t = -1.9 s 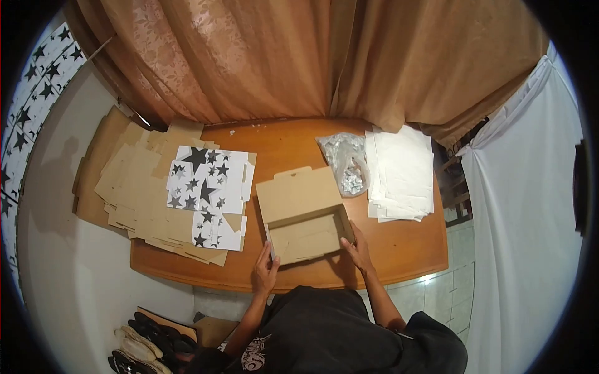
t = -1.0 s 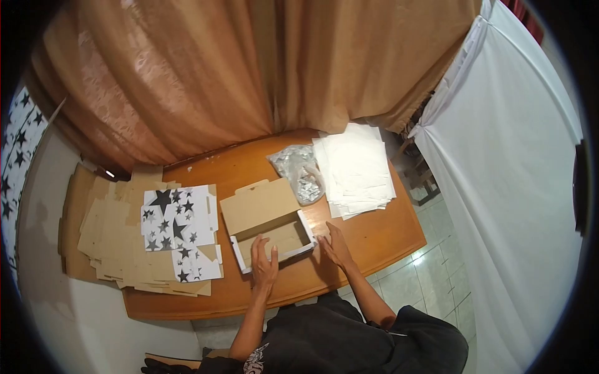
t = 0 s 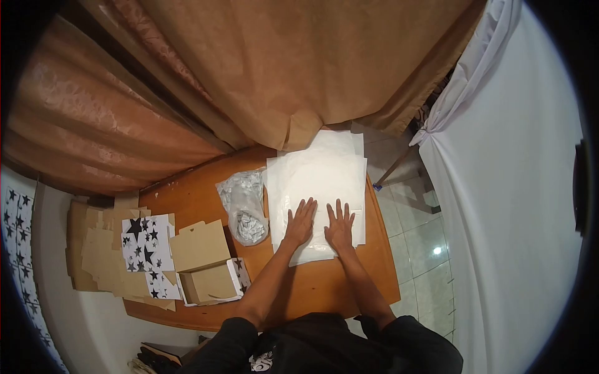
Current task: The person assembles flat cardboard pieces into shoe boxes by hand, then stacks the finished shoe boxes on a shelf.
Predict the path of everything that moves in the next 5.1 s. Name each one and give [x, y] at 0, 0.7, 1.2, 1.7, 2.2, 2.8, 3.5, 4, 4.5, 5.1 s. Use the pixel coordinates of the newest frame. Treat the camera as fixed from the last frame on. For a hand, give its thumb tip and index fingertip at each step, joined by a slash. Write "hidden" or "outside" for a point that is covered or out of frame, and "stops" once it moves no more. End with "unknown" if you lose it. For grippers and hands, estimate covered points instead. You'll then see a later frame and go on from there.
white tissue paper sheet: [318, 201] [314, 202] [245, 253] [209, 271] [199, 284] [216, 278] [221, 281] [208, 286] [203, 288] [201, 291]
left hand: [312, 221]/[315, 204] [304, 247]/[303, 242] [195, 267]/[199, 263] [176, 295]/[179, 294] [172, 299]/[166, 296] [210, 293]/[202, 271] [218, 295]/[210, 271] [218, 282]/[218, 275] [217, 278]/[217, 272] [169, 272]/[164, 270]
right hand: [327, 226]/[330, 207] [321, 255]/[320, 242] [271, 271]/[305, 251] [246, 267]/[257, 254] [234, 273]/[235, 262] [227, 281]/[220, 264] [231, 288]/[229, 265] [253, 244]/[257, 238] [246, 242]/[249, 236] [213, 252]/[229, 238]

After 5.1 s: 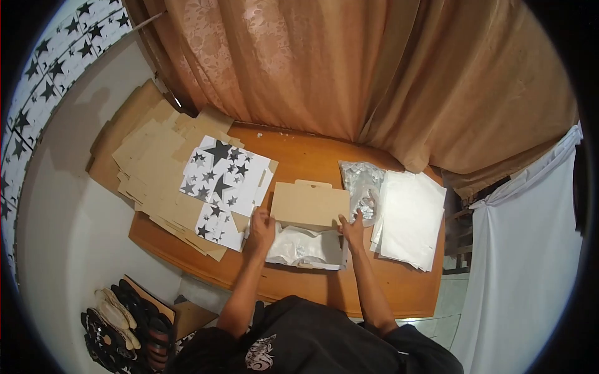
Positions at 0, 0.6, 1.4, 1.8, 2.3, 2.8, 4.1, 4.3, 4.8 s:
star-patterned shoe box: [308, 227] [288, 248] [290, 249] [292, 249] [296, 250] [300, 247] [302, 241] [299, 241] [296, 244]
left hand: [273, 215]/[264, 210] [260, 220]/[268, 220] [270, 258]/[265, 243] [275, 262]/[280, 255] [280, 264]/[280, 257] [293, 268]/[294, 256] [296, 268]/[296, 262] [306, 285]/[303, 278] [333, 284]/[308, 271]
right hand: [340, 215]/[354, 210] [360, 232]/[353, 231] [314, 266]/[317, 255] [314, 267]/[313, 259] [309, 273]/[305, 261] [304, 276]/[301, 266] [307, 272]/[306, 261] [321, 253]/[323, 242] [341, 251]/[336, 234]

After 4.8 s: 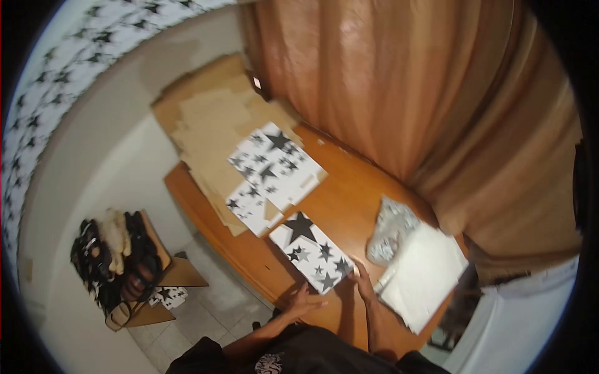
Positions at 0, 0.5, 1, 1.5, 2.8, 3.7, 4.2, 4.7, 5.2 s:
star-patterned shoe box: [311, 252] [283, 269] [124, 290] hidden hidden hidden hidden hidden hidden
left hand: [325, 302]/[309, 281] [292, 308]/[271, 293] [173, 346]/[147, 336] unknown
right hand: [347, 276]/[350, 259] [313, 294]/[314, 273] [192, 324]/[179, 297] unknown

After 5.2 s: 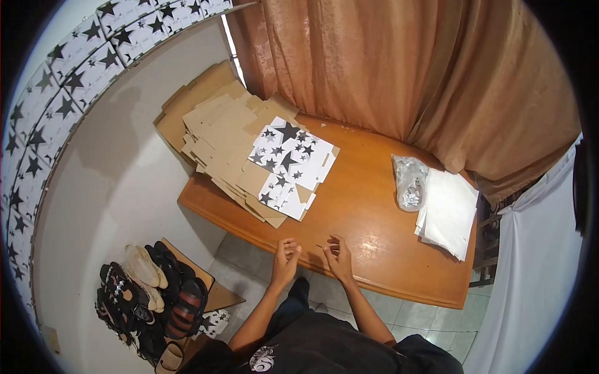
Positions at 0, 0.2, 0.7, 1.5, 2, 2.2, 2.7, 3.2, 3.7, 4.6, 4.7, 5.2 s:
star-patterned shoe box (folded from flat): [292, 161] [292, 161] [290, 158] [291, 152] [305, 143] [306, 148] [382, 198] [392, 219] [374, 222] [377, 224] [379, 221] [372, 215]
left hand: [299, 247]/[293, 240] [297, 227]/[292, 221] [292, 200]/[288, 194] [297, 179]/[293, 180] [307, 151]/[285, 131] [306, 164]/[301, 150] [363, 206]/[367, 192] [375, 224]/[374, 210] [367, 234]/[361, 209] [379, 232]/[372, 210] [382, 230]/[376, 208] [377, 228]/[367, 207]
right hand: [325, 248]/[332, 236] [319, 230]/[325, 219] [307, 199]/[311, 193] [305, 176]/[309, 175] [302, 173]/[303, 164] [305, 186]/[313, 174] [422, 215]/[421, 211] [432, 217]/[433, 203] [396, 218]/[403, 203] [389, 203]/[398, 190] [391, 202]/[400, 188] [393, 219]/[393, 213]

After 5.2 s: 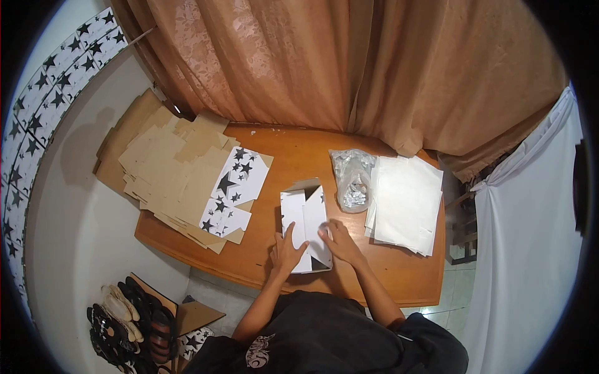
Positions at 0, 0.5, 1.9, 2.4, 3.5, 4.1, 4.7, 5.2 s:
star-patterned shoe box (folded from flat): [305, 227] [304, 225] [308, 229] [310, 232] [314, 234] [298, 210] [301, 210] [302, 225]
left hand: [307, 245]/[293, 223] [307, 241]/[292, 220] [310, 245]/[295, 224] [311, 242]/[297, 227] [315, 243]/[301, 227] [297, 231]/[262, 221] [272, 235]/[251, 215] [282, 263]/[264, 250]
right hand: [321, 234]/[324, 225] [317, 253]/[324, 246] [318, 188]/[318, 171] [318, 206]/[309, 201] [308, 224]/[308, 193] [335, 227]/[340, 219] [334, 247]/[344, 225] [335, 264]/[337, 242]

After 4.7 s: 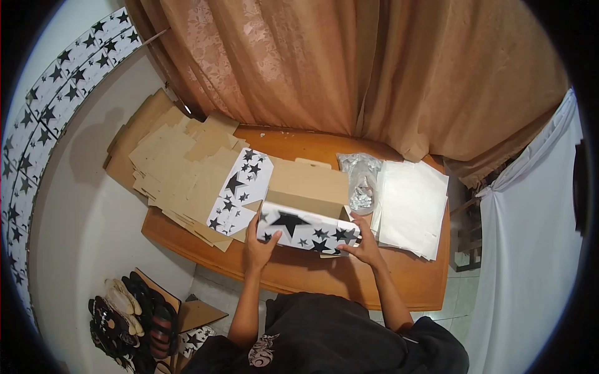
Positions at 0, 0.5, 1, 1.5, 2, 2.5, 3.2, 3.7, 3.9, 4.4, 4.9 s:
star-patterned shoe box (folded from flat): [307, 210] [308, 226] [308, 224] [307, 225] [305, 221] stops
white tissue paper sheet: [412, 208] [412, 208] [412, 208] [412, 208] [412, 208] [412, 208] [413, 208] [415, 212] [392, 205] [314, 227] [312, 236]
left hand: [278, 233]/[258, 213] [287, 262]/[270, 248] [285, 259]/[271, 249] [280, 258]/[269, 247] [296, 255]/[290, 244] [372, 259]/[370, 255] [401, 247]/[405, 237] [406, 212]/[404, 211] [379, 209]/[379, 209] [263, 238]/[264, 239] [266, 242]/[262, 241]
right hand: [339, 247]/[349, 225] [339, 265]/[342, 243] [340, 267]/[355, 239] [337, 252]/[345, 237] [352, 265]/[367, 253] [398, 269]/[405, 261] [418, 244]/[416, 242] [425, 236]/[443, 228] [402, 233]/[414, 222] [358, 232]/[358, 232] [356, 246]/[359, 245]

